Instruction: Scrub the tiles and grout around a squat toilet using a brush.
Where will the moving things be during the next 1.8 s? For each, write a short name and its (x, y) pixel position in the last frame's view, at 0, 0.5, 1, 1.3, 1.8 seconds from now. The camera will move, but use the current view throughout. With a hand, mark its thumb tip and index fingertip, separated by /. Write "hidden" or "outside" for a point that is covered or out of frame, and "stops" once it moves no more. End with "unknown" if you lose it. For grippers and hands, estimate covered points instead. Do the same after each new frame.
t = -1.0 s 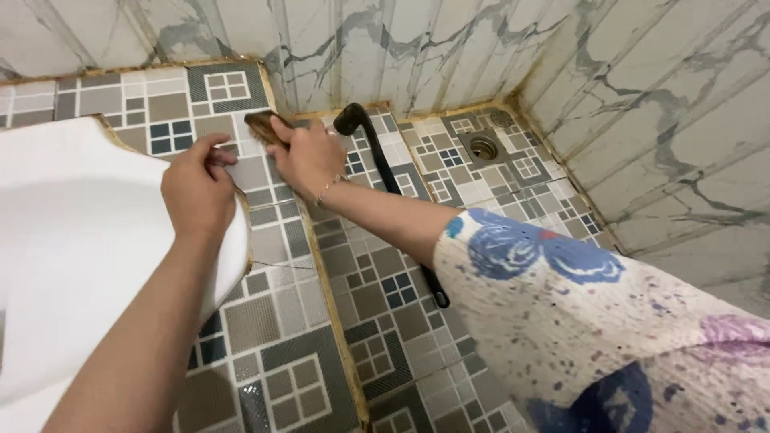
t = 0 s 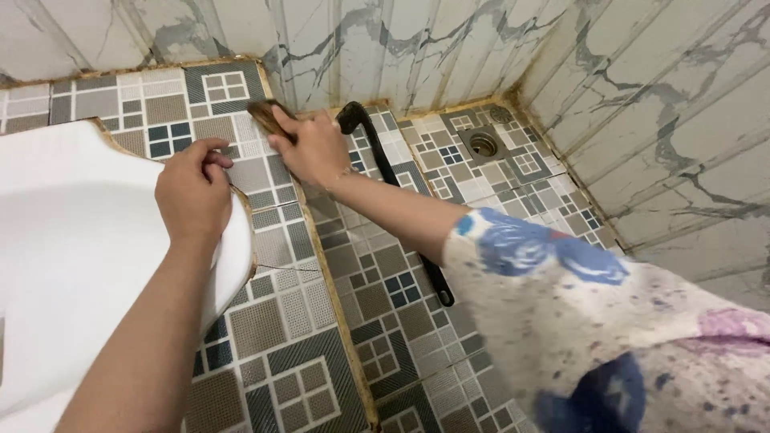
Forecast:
brown wooden scrub brush: (272, 118) (261, 143) (271, 204) (249, 149) (257, 145)
right hand: (271, 138)/(275, 107) (263, 169)/(254, 137) (278, 242)/(258, 204) (252, 175)/(244, 142) (260, 172)/(250, 139)

